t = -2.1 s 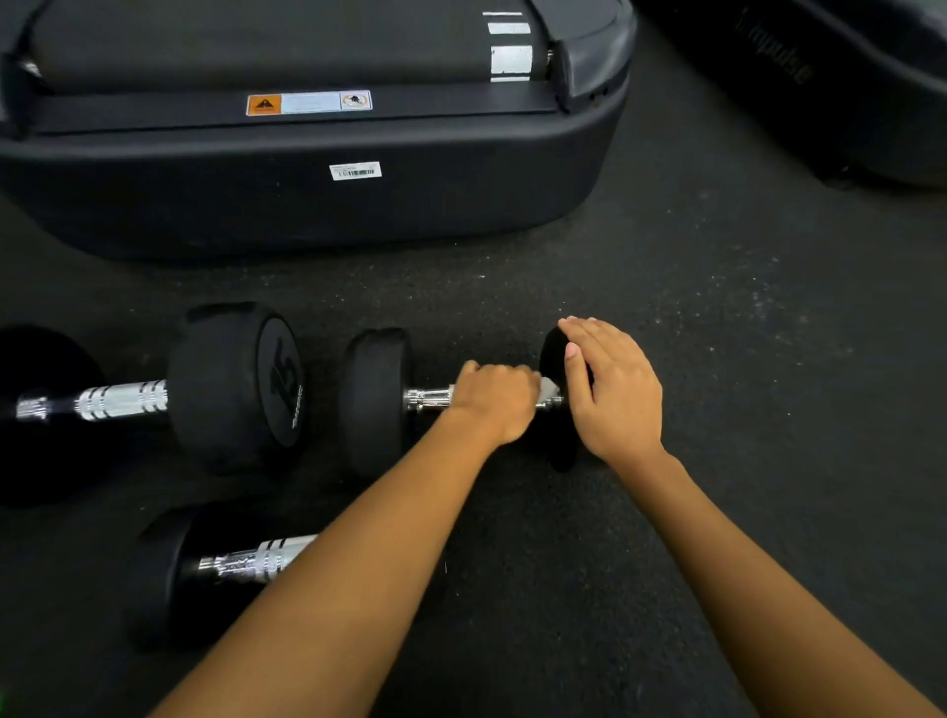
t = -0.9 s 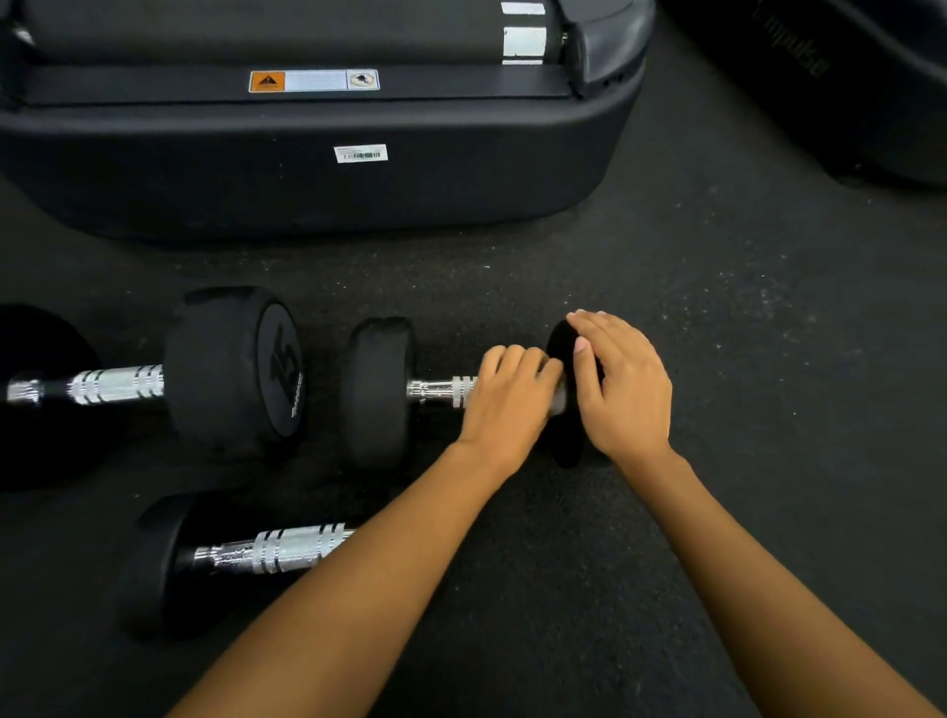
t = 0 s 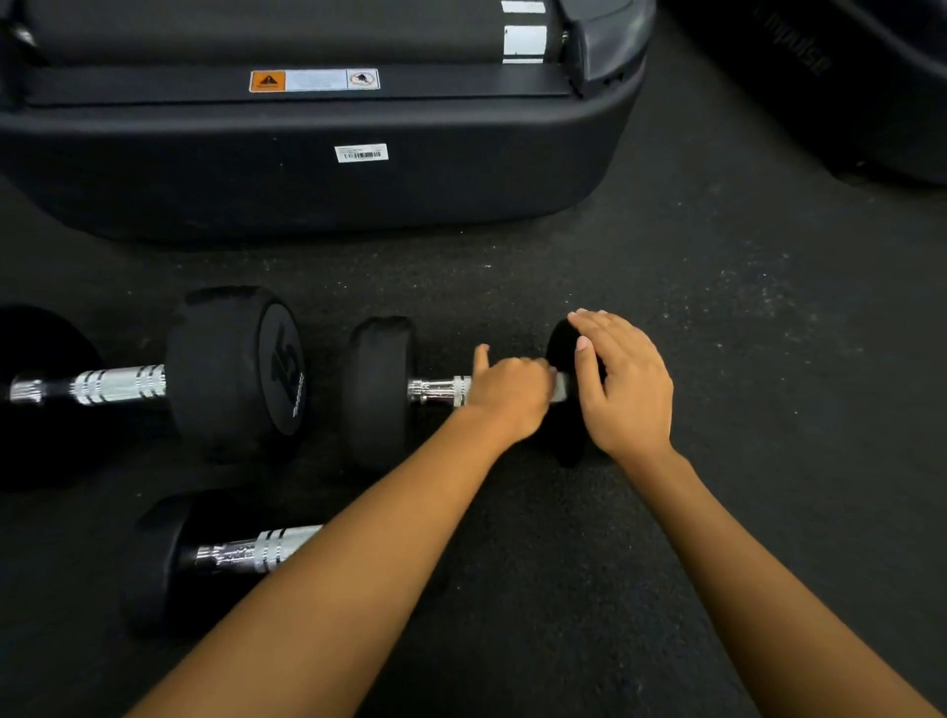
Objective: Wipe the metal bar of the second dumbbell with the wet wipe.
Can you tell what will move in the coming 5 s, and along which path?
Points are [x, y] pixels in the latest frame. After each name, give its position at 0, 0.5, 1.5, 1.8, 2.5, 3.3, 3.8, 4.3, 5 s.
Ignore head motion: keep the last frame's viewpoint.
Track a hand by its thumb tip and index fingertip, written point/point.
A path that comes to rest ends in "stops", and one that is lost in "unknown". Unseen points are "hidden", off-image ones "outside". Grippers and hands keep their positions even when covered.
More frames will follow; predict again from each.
white wet wipe: [559, 386] [558, 386] [534, 395] [553, 397] [535, 396] [533, 385] [534, 383] [556, 383] [536, 404]
left hand: [544, 374]/[541, 382] [551, 363]/[542, 380] [522, 411]/[536, 372] [529, 423]/[546, 391] [534, 398]/[541, 362] [533, 366]/[534, 359] [526, 358]/[514, 381] [551, 371]/[540, 381] [530, 404]/[542, 380]

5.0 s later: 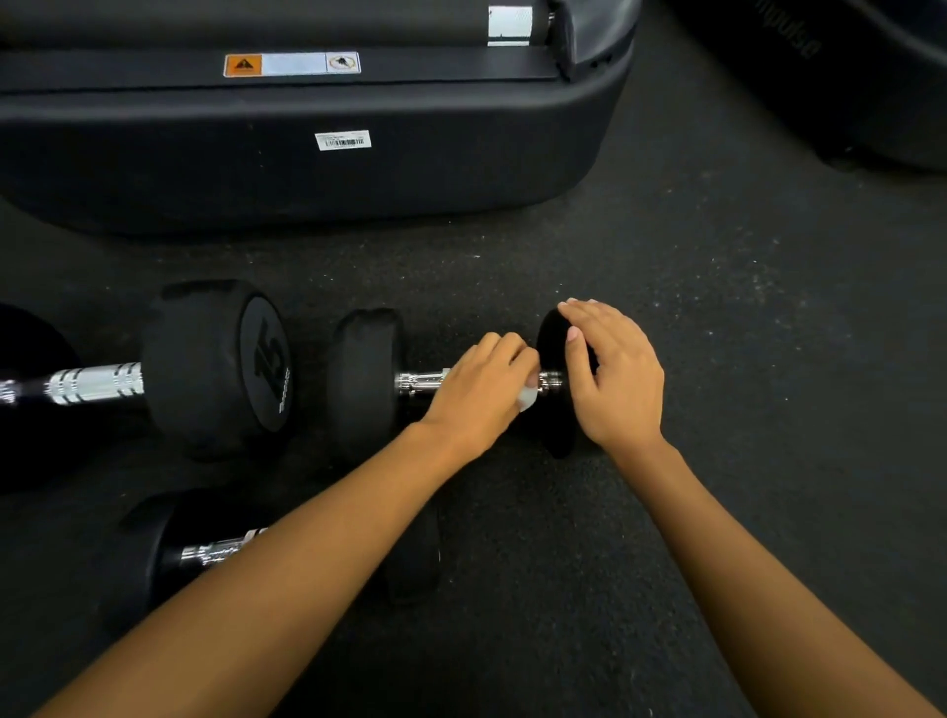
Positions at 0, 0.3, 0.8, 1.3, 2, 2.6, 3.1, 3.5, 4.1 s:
white wet wipe: [527, 395] [540, 391] [532, 391] [533, 375] [551, 373] [527, 369] [543, 387] [544, 386] [540, 378]
left hand: [520, 395]/[533, 370] [531, 396]/[544, 364] [530, 383]/[539, 356] [526, 353]/[517, 364] [549, 359]/[537, 370] [519, 356]/[513, 355] [542, 389]/[547, 355] [539, 394]/[542, 361] [529, 348]/[518, 355]

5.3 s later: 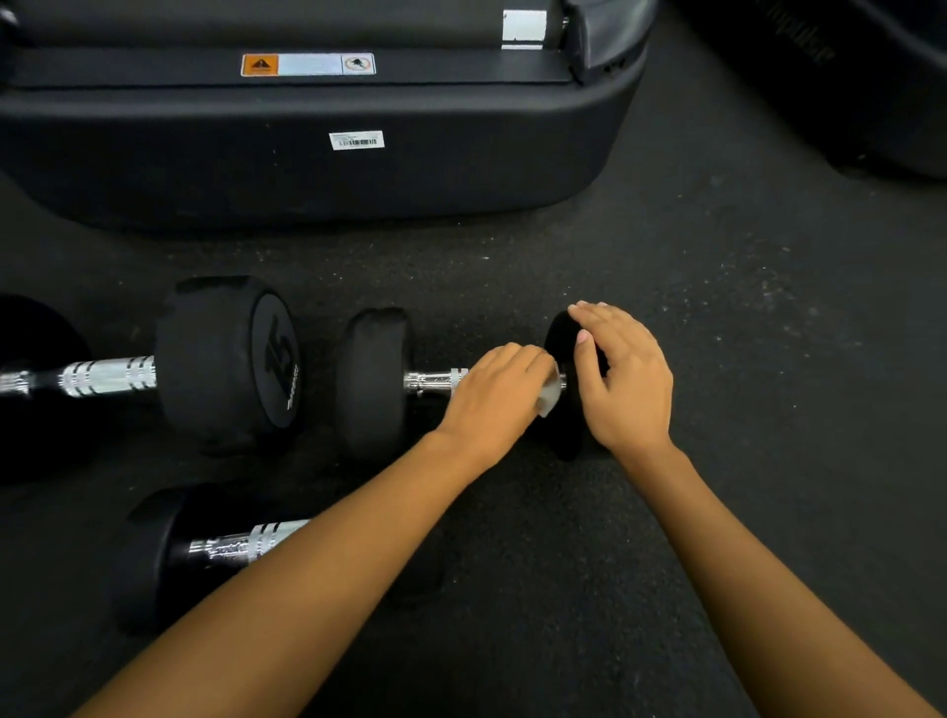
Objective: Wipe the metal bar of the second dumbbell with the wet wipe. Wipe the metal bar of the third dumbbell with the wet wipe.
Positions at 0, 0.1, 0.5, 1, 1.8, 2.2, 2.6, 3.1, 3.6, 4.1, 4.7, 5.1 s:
white wet wipe: [549, 392] [534, 388] [554, 378] [538, 390] [373, 472] [160, 550] [225, 545] [218, 564] [224, 560] [222, 559] [246, 547] [232, 556]
left hand: [531, 404]/[542, 375] [533, 388]/[535, 360] [553, 362]/[542, 372] [539, 390]/[545, 359] [382, 477]/[393, 455] [171, 568]/[148, 495] [142, 512]/[175, 474] [162, 509]/[195, 484] stops
right hand: [587, 328]/[576, 304] [587, 330]/[577, 304] [587, 330]/[577, 305] [588, 329]/[576, 305] [395, 437]/[405, 473] [217, 542]/[208, 536] [272, 521]/[251, 529] [237, 552]/[229, 531] [233, 562]/[229, 548] [208, 546]/[217, 530] [285, 585]/[262, 552] [227, 552]/[229, 519]

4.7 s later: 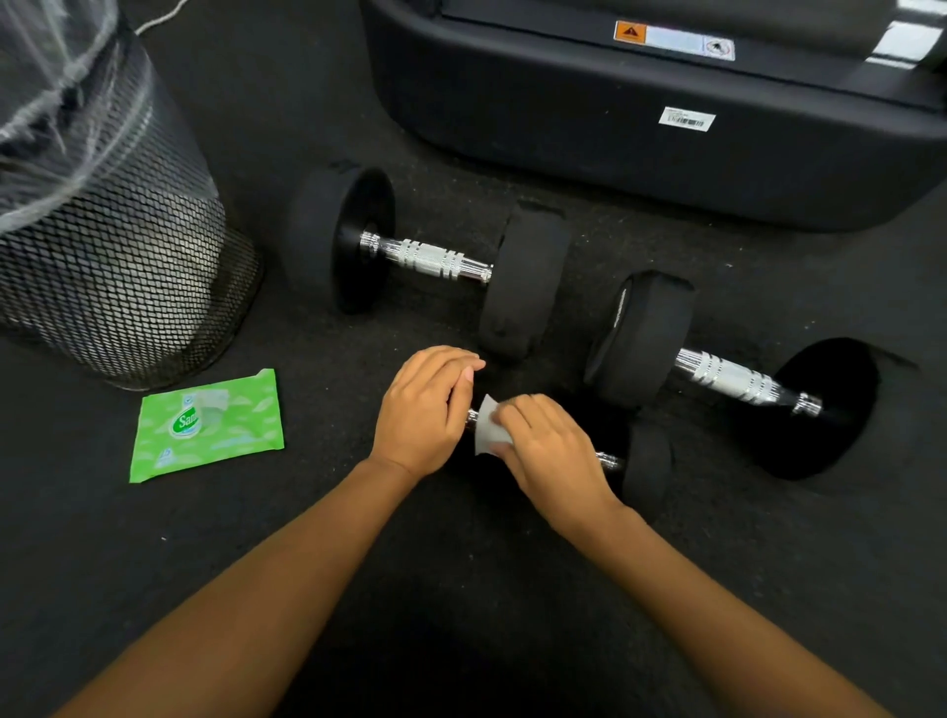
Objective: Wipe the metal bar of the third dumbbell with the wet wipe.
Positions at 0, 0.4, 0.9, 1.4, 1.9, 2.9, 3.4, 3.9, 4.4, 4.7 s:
right hand: [507, 469]/[504, 436] [487, 422]/[486, 399] [482, 420]/[478, 402] [492, 416]/[490, 402] [493, 423]/[496, 399] [500, 455]/[501, 422] [490, 426]/[491, 392] [490, 441]/[490, 405] [503, 453]/[495, 407] [493, 449]/[492, 422]

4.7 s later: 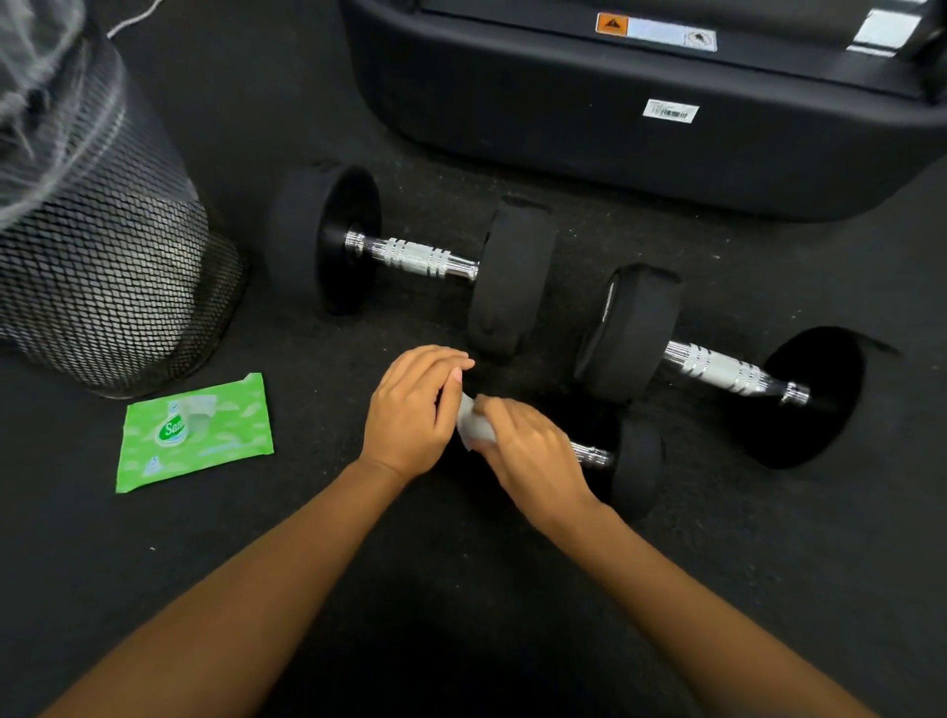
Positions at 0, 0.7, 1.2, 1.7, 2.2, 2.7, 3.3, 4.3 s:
white wet wipe: [473, 423] [468, 421] [464, 415] [471, 421] [466, 412] [465, 418] [470, 425] [550, 449]
left hand: [452, 365]/[466, 360] [452, 366]/[468, 361] [453, 367]/[467, 362] [452, 367]/[466, 362] [453, 366]/[466, 361] [453, 366]/[466, 361] [453, 368]/[466, 361] [535, 444]/[547, 422]
right hand: [484, 448]/[483, 421] [469, 427]/[472, 409] [473, 436]/[469, 428] [462, 420]/[467, 407] [461, 401]/[472, 407] [464, 399]/[470, 402] [487, 450]/[479, 420] [633, 417]/[636, 393]

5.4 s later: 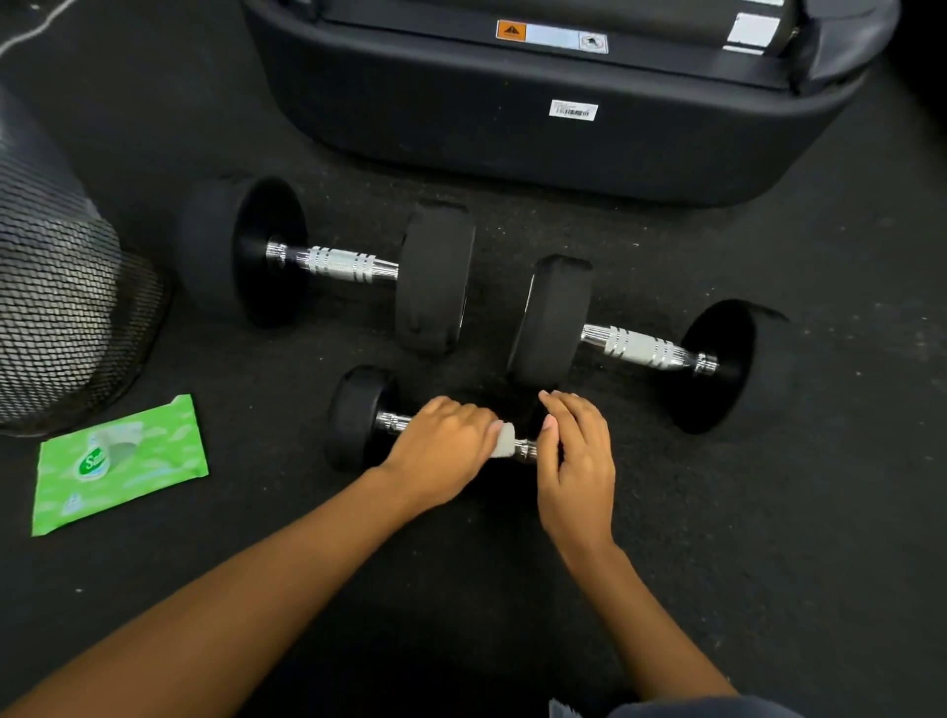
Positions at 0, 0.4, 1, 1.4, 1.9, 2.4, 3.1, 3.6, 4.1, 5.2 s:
white wet wipe: [503, 440] [519, 434] [522, 450] [527, 450] [520, 450] [527, 444] [508, 432] [498, 433] [494, 435] [532, 442]
left hand: [495, 425]/[482, 437] [508, 413]/[495, 414] [524, 434]/[517, 426] [515, 463]/[519, 440] [512, 456]/[514, 439] [524, 429]/[520, 426] [506, 406]/[487, 412] [496, 404]/[479, 413] [488, 410]/[473, 423] [521, 445]/[511, 444]

